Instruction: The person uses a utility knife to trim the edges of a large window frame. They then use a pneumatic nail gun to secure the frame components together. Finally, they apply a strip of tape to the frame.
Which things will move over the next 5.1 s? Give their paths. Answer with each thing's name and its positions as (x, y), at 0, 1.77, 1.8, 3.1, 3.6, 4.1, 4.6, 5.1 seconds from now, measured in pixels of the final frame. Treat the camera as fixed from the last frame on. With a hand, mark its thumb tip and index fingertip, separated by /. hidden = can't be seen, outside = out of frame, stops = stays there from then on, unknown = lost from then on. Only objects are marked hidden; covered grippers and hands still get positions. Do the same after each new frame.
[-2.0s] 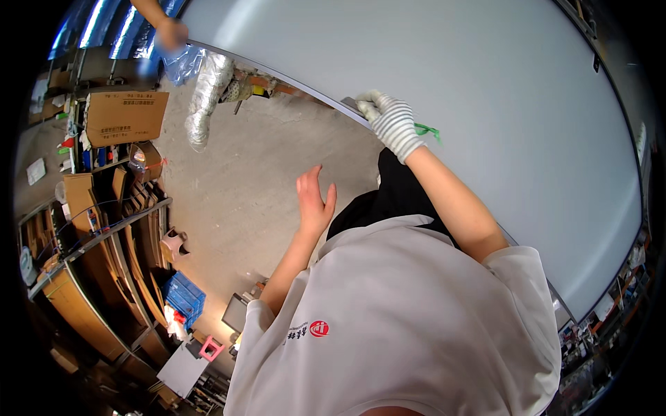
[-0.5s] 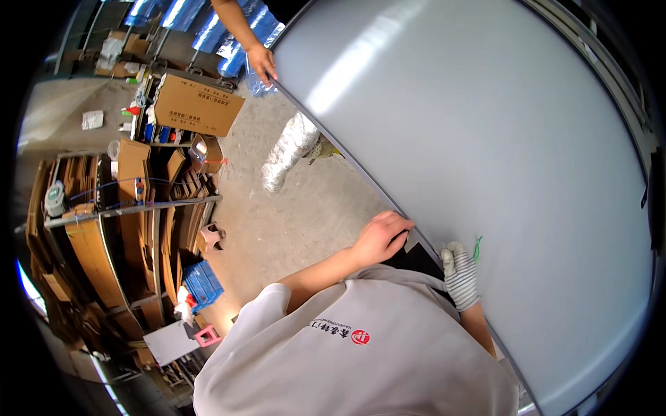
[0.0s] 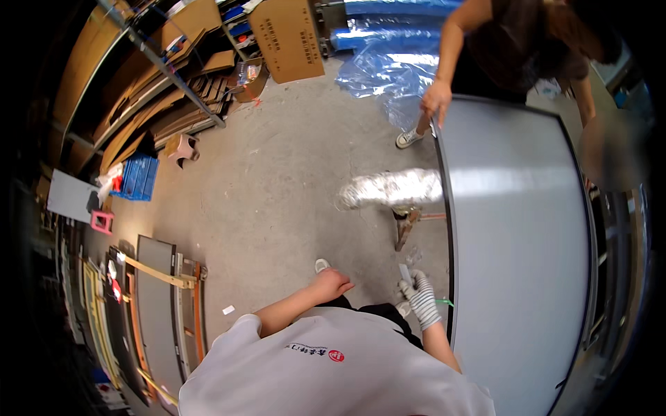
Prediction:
utility knife with green ribbon: (406, 275) (259, 139) (255, 144) (331, 158) (388, 184) (376, 132) hidden hidden
black air blow gun with red tip: hidden (130, 33) (132, 31) (284, 67) (349, 90) (370, 100) (406, 143) (439, 241)
blue air hose with black stopper: hidden (158, 59) (160, 57) (231, 100) (294, 80) (301, 88) (311, 98) (310, 216)
left hand: (352, 287)/(344, 286) (142, 35)/(143, 38) (142, 34)/(145, 36) (244, 77)/(241, 76) (309, 79)/(307, 78) (319, 92)/(322, 92) (340, 110)/(346, 121) (289, 220)/(327, 218)
right hand: (402, 280)/(404, 275) (264, 141)/(265, 146) (260, 143)/(262, 148) (342, 170)/(347, 169) (388, 180)/(394, 199) (360, 85)/(354, 86) (399, 135)/(392, 133) (449, 243)/(427, 231)

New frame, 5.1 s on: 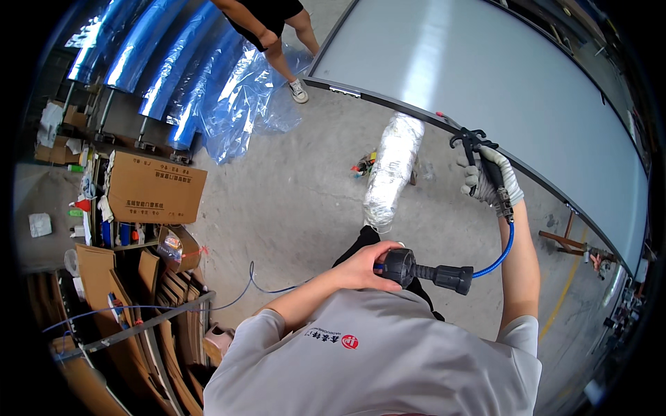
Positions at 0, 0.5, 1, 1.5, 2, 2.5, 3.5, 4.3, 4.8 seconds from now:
black air blow gun with red tip: (479, 153) (394, 87) (475, 30) (506, 44) (475, 67) (587, 226) (582, 231) (603, 269) (588, 314)
blue air hose with black stopper: (399, 267) (404, 215) (412, 144) (451, 127) (457, 144) (483, 198) (556, 273) (567, 209) (592, 232)
left hand: (395, 291)/(404, 250) (407, 238)/(405, 195) (424, 149)/(406, 134) (473, 133)/(444, 118) (461, 167)/(451, 142) (485, 211)/(491, 190) (555, 286)/(555, 268) (558, 217)/(563, 211) (581, 225)/(579, 221)
right hand: (486, 145)/(463, 158) (399, 79)/(387, 99) (475, 27)/(463, 31) (511, 42)/(492, 44) (488, 72)/(472, 84) (586, 230)/(578, 223) (592, 245)/(575, 246) (602, 274)/(598, 260) (587, 312)/(590, 301)

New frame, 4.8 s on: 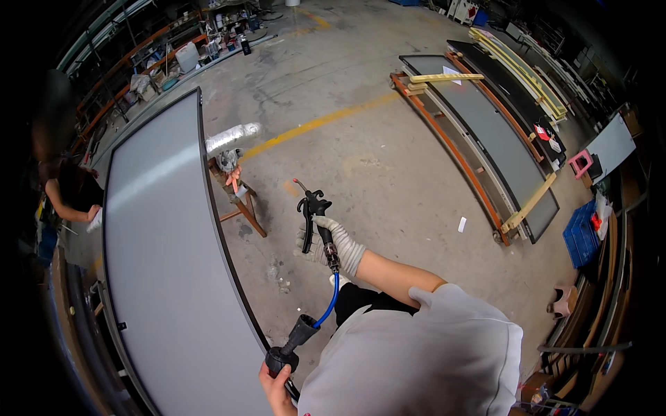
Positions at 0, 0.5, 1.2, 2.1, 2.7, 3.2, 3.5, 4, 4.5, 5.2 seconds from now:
black air blow gun with red tip: (314, 211) (238, 197) (202, 186) (158, 142) (167, 293) (158, 136) (214, 103) (195, 239) (251, 388) outside
blue air hose with black stopper: (281, 361) (271, 334) (248, 312) (219, 215) (262, 280) (221, 215) (261, 162) (285, 265) (344, 346) (396, 415)
left hand: (289, 368)/(278, 355) (271, 326)/(266, 319) (228, 303)/(221, 296) (187, 187)/(184, 199) (220, 251)/(221, 272) (181, 189)/(182, 202) (232, 158)/(223, 169) (297, 273)/(281, 296) (370, 371)/(364, 386) outside
right hand: (316, 219)/(303, 227) (239, 198)/(240, 209) (202, 191)/(204, 200) (152, 138)/(155, 148) (161, 285)/(173, 282) (153, 140)/(158, 144) (215, 100)/(222, 106) (191, 235)/(211, 241) (248, 396)/(267, 389) outside

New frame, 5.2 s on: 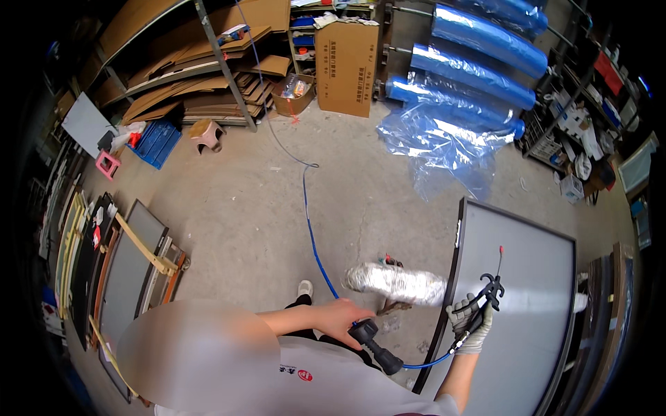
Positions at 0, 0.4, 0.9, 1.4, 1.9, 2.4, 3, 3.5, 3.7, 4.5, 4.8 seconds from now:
black air blow gun with red tip: (487, 295) (455, 232) (338, 88) (208, 8) outside outside outside hidden hidden hidden hidden
blue air hose with black stopper: (363, 332) (347, 222) (290, 139) (229, 75) (222, 28) (234, 26) (234, 26) (234, 26) (234, 26) hidden hidden
left hand: (356, 348)/(373, 316) (329, 224)/(338, 202) (307, 105)/(308, 104) (209, 32)/(213, 36) outside outside (297, 10)/(296, 16) (295, 4)/(295, 6) (296, 2)/(294, 0) outside outside
right hand: (493, 305)/(472, 296) (449, 217)/(443, 207) (315, 81)/(327, 77) (317, 47)/(317, 49) (330, 59)/(332, 58) (351, 69)/(357, 71) (348, 86)/(351, 88) (343, 67)/(347, 70) (340, 65)/(345, 69) (324, 77)/(326, 82) (326, 73)/(329, 78)

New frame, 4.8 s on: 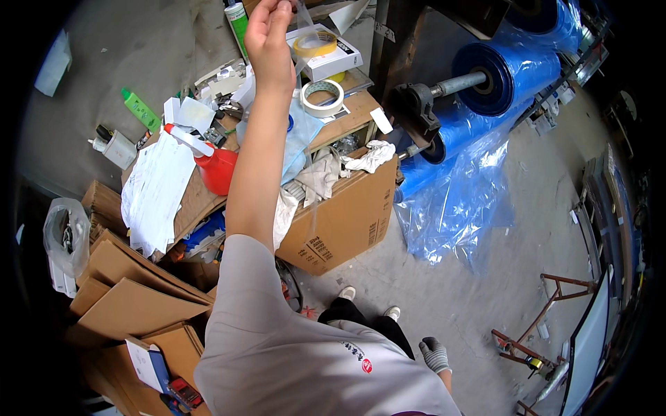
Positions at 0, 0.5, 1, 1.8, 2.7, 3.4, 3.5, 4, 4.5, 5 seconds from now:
clear tape strip with handwriting: (303, 31) (443, 294) (509, 369) (539, 404) outside outside (555, 415) (563, 411) outside outside
left hand: (280, 4)/outside (458, 360)/(465, 352) (489, 383)/(494, 384) (548, 372)/(546, 374) outside (550, 412)/(551, 411) (555, 404)/(557, 402) (569, 391)/(568, 390) (577, 398)/(578, 394) (579, 402)/(582, 396)
right hand: (421, 345)/(424, 342) (446, 354)/(439, 342) (505, 386)/(509, 371) outside outside outside outside unknown

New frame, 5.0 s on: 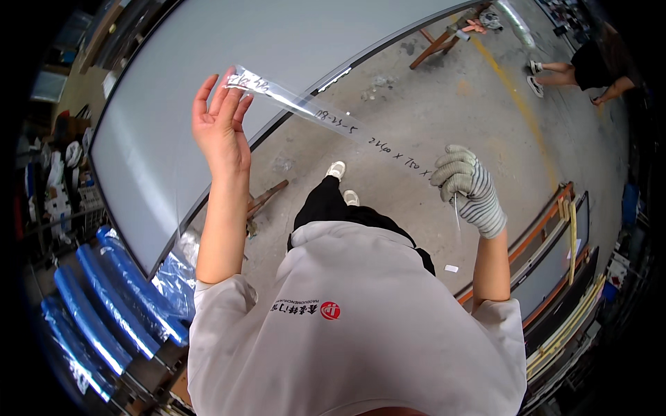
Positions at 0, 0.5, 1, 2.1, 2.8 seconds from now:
clear tape strip with handwriting: (352, 131) (442, 71) (543, 104) (592, 113) (599, 148)
left hand: (235, 89)/(218, 77) (359, 25)/(332, 1) (474, 48)/(457, 17) (589, 111)/(587, 116) (599, 135)/(597, 136)
right hand: (443, 190)/(453, 198) (507, 147)/(520, 158) (580, 152)/(584, 165) (601, 126)/(606, 134) (602, 166)/(601, 165)

